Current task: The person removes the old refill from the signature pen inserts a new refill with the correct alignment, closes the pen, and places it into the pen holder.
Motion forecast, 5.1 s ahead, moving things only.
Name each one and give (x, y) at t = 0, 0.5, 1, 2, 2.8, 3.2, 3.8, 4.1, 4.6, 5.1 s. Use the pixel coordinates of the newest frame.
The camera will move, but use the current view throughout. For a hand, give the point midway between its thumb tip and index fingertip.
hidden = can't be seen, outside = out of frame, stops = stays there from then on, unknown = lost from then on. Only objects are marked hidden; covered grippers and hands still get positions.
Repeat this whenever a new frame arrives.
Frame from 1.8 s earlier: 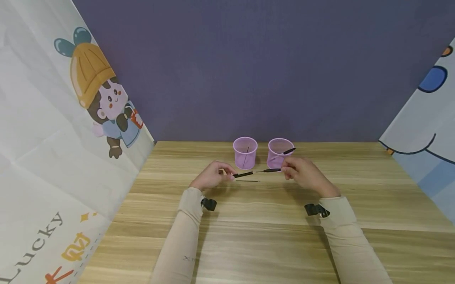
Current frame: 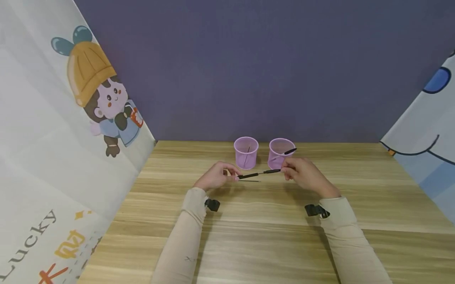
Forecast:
black pen rear barrel: (247, 176) (257, 162) (256, 163) (246, 179) (243, 182) (243, 181) (245, 181) (245, 181) (248, 177) (247, 177)
black pen front section with refill: (272, 171) (278, 155) (276, 157) (266, 176) (263, 180) (263, 179) (264, 179) (264, 180) (267, 175) (266, 175)
left hand: (242, 178) (252, 166) (251, 166) (240, 181) (237, 184) (237, 184) (239, 184) (240, 184) (243, 180) (242, 180)
right hand: (286, 172) (290, 156) (288, 157) (279, 178) (274, 182) (274, 182) (275, 181) (275, 181) (278, 176) (276, 175)

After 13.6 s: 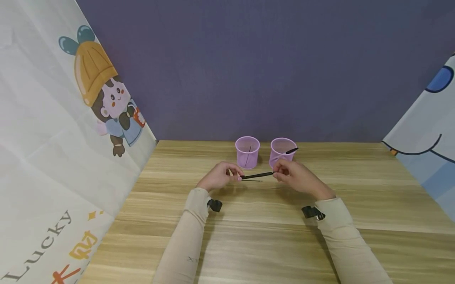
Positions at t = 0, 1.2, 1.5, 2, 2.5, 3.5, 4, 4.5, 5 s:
black pen front section with refill: (268, 174) (267, 175) (267, 174) (266, 174) (266, 171) (267, 170) (268, 167) (268, 164) (271, 163)
right hand: (278, 176) (277, 176) (277, 176) (276, 175) (277, 174) (278, 172) (278, 168) (278, 165) (281, 163)

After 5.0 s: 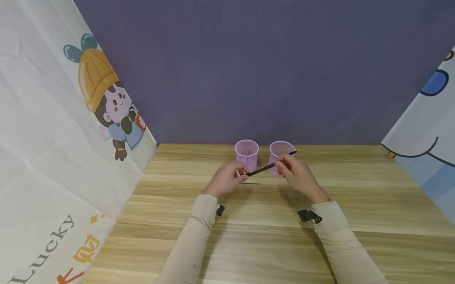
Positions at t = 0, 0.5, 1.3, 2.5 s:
black pen rear barrel: (255, 172) (259, 171) (279, 147) (280, 156)
black pen front section with refill: (270, 166) (275, 164) (300, 145) (291, 151)
left hand: (251, 176) (255, 175) (239, 163) (232, 149)
right hand: (280, 166) (287, 163) (314, 144) (302, 146)

